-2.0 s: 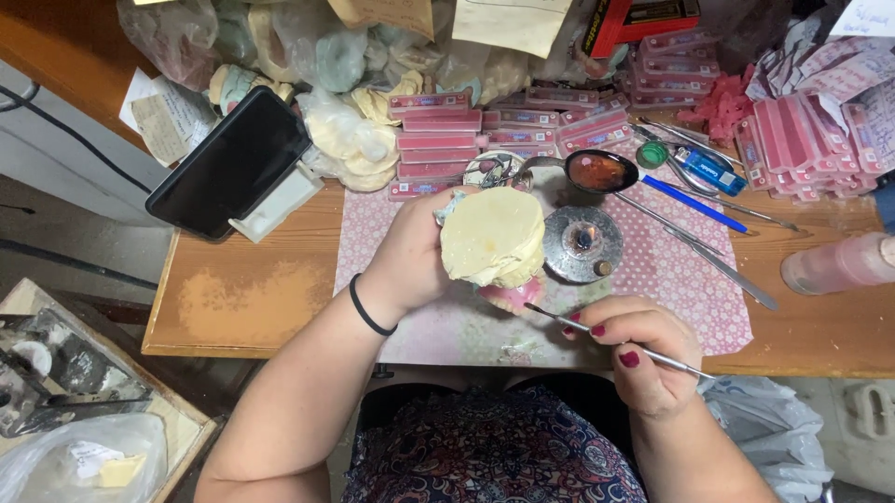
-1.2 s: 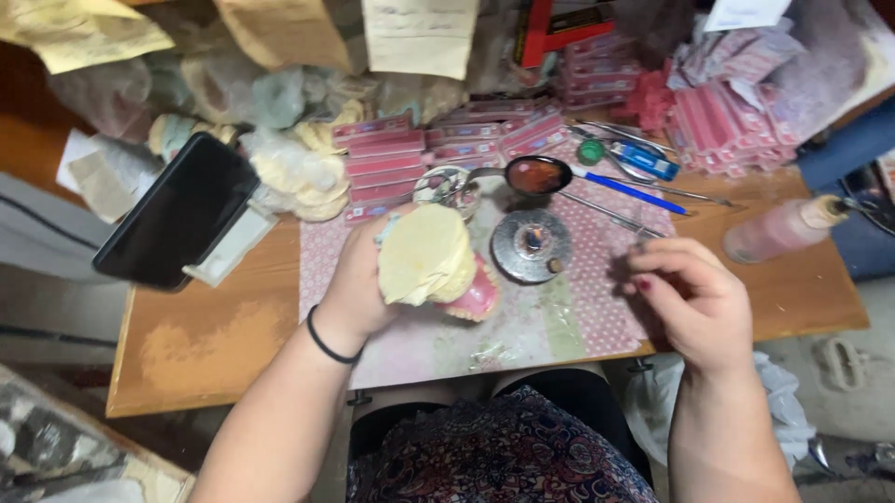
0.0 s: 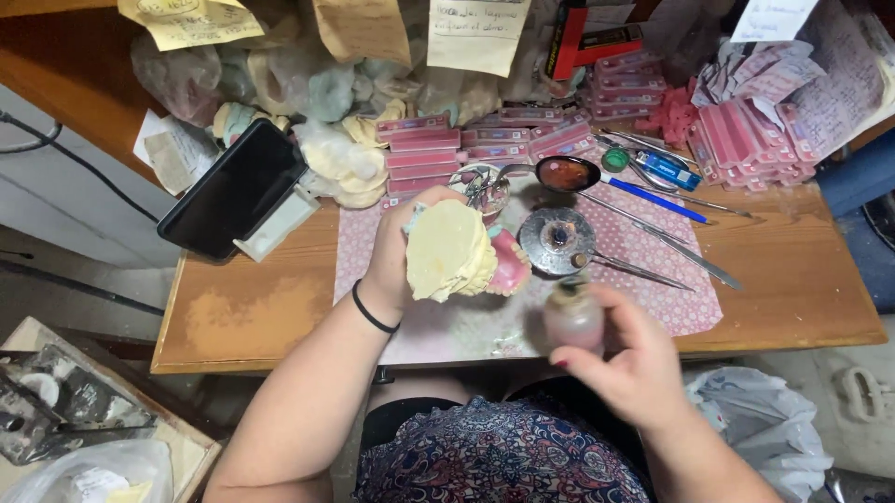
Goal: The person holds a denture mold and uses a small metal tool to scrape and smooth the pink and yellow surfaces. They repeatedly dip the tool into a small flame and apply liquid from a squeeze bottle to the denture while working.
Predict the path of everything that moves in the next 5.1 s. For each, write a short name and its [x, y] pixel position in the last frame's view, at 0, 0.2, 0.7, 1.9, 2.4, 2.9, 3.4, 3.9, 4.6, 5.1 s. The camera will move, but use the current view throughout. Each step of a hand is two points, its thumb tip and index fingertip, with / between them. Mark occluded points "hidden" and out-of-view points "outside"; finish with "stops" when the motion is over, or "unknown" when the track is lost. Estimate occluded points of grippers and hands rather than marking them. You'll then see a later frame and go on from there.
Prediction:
small metal wax tool: [642, 272] [642, 272] [642, 272] [682, 197] [666, 188] [641, 215] [660, 222] [607, 252] [678, 193] [665, 218]
squeeze bottle with pink liquid: [573, 316] [545, 322] [802, 246] [785, 227] stops
left hand: [458, 233]/[468, 208] [462, 240]/[465, 207] [448, 227]/[457, 213] [460, 237]/[451, 219] [462, 236]/[451, 216] [471, 228]/[444, 217] [477, 235]/[449, 221] [478, 237]/[451, 222] [470, 237]/[454, 219] [473, 232]/[450, 215]
right hand: [559, 357]/[582, 294] [531, 363]/[549, 297] [779, 251]/[829, 235] [680, 193]/[674, 182] [656, 178]/[646, 177] [646, 206]/[632, 207] [677, 212]/[651, 214] [606, 256]/[591, 248] [676, 185]/[666, 181] [673, 286]/[664, 211]

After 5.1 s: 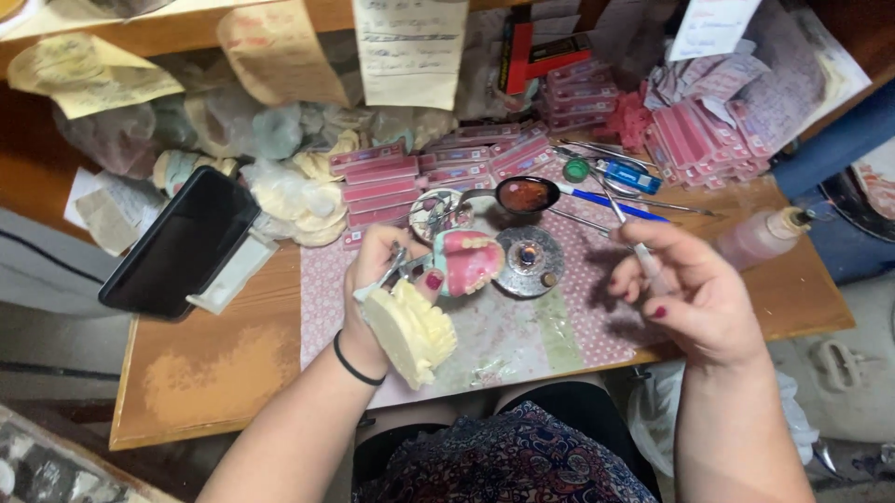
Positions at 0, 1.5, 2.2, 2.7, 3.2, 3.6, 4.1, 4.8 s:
denture mold on hinged articulator: [427, 299] [431, 305] [425, 296] [413, 299] [416, 280] [418, 287] [420, 303] [393, 287]
small metal wax tool: [632, 238] [613, 282] stops
squeeze bottle with pink liquid: [761, 238] [526, 327] [487, 350] [523, 344] [519, 351] [508, 361] [509, 347] [520, 369]
left hand: [439, 271]/[414, 254] [436, 278]/[415, 261] [428, 270]/[414, 260] [409, 258]/[404, 257] [417, 274]/[420, 230] [431, 291]/[442, 250] [428, 305]/[445, 261] [394, 250]/[409, 247]
right hand: [647, 308]/[630, 228] [514, 355]/[544, 301] [480, 381]/[509, 315] [514, 374]/[543, 311] [519, 382]/[539, 316] [513, 393]/[529, 323] [512, 376]/[527, 310] [514, 397]/[537, 326]

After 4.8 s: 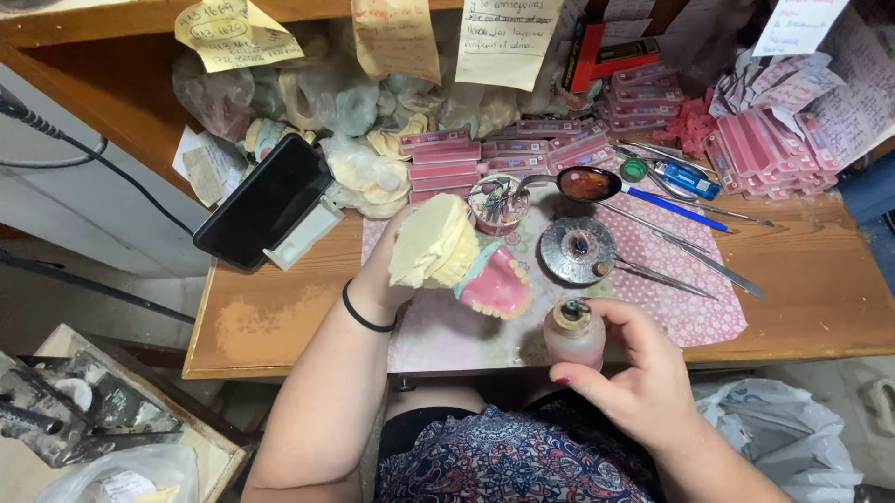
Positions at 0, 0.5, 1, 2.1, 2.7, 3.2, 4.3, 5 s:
denture mold on hinged articulator: [453, 257] [465, 252] [457, 239] [194, 391] [149, 436] [326, 389] [403, 342] [438, 333]
squeeze bottle with pink liquid: [573, 337] [571, 335] [711, 290] [785, 267] stops
left hand: [458, 222]/[471, 222] [470, 232]/[487, 212] [428, 246]/[458, 234] [159, 388]/[213, 357] [98, 432]/[162, 397] [326, 373]/[308, 334] [407, 315]/[348, 349] [417, 327]/[434, 275]
right hand: [557, 373]/[585, 310] [555, 371]/[585, 310] [684, 307]/[734, 273] [391, 350]/[441, 267] [299, 414]/[261, 389] [441, 323]/[441, 317] [449, 442]/[412, 359] [469, 413]/[471, 322]

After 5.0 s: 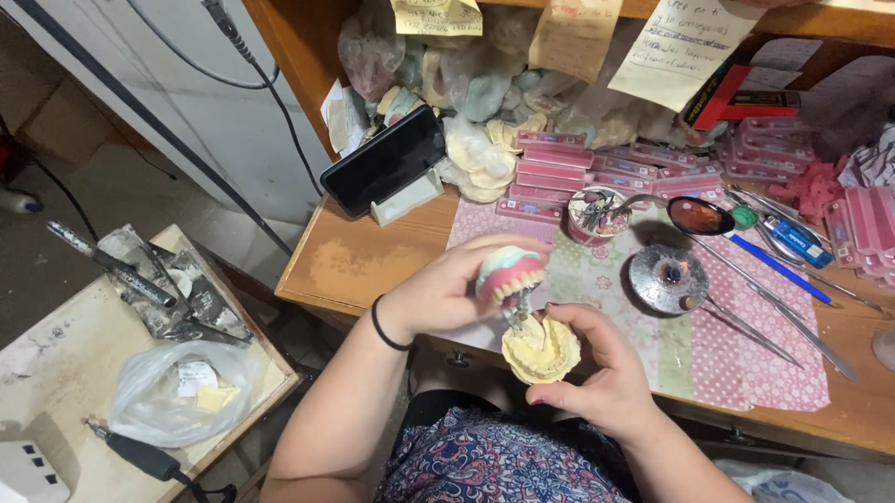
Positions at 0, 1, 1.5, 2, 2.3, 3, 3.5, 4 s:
denture mold on hinged articulator: [526, 313] [556, 305] [569, 285] [571, 296] [570, 296] [540, 263] [539, 264] [533, 273]
left hand: [514, 300]/[544, 257] [553, 267]/[572, 256] [560, 333]/[566, 239] [567, 319]/[573, 252] [562, 317]/[572, 253] [529, 292]/[538, 221] [528, 293]/[538, 224] [532, 321]/[542, 232]
right hand: [533, 396]/[553, 314] [565, 348]/[610, 305] [589, 317]/[605, 279] [614, 318]/[589, 268] [611, 318]/[586, 265] [561, 294]/[586, 264] [558, 294]/[583, 266] [559, 298]/[574, 265]

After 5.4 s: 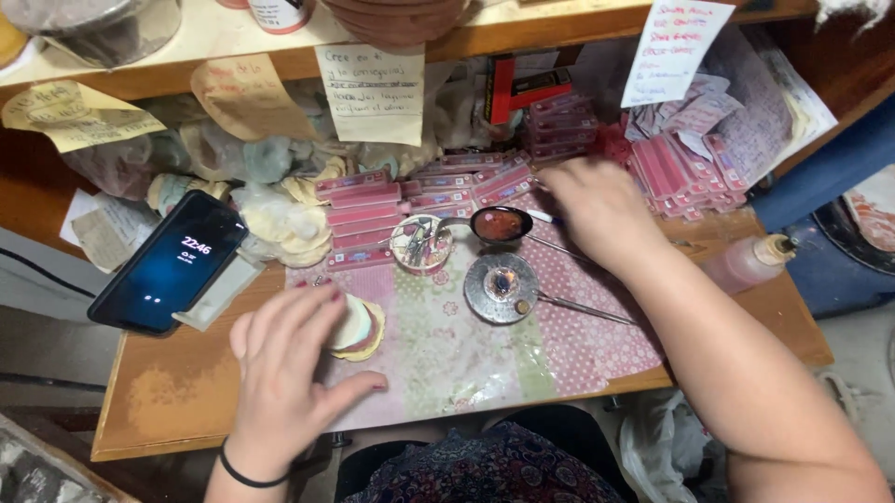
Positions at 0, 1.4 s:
denture mold on hinged articulator: [350, 327] [323, 329]
left hand: [386, 391]/[338, 297] [434, 393]/[420, 368]
right hand: [573, 208]/[541, 174] [490, 326]/[520, 249]

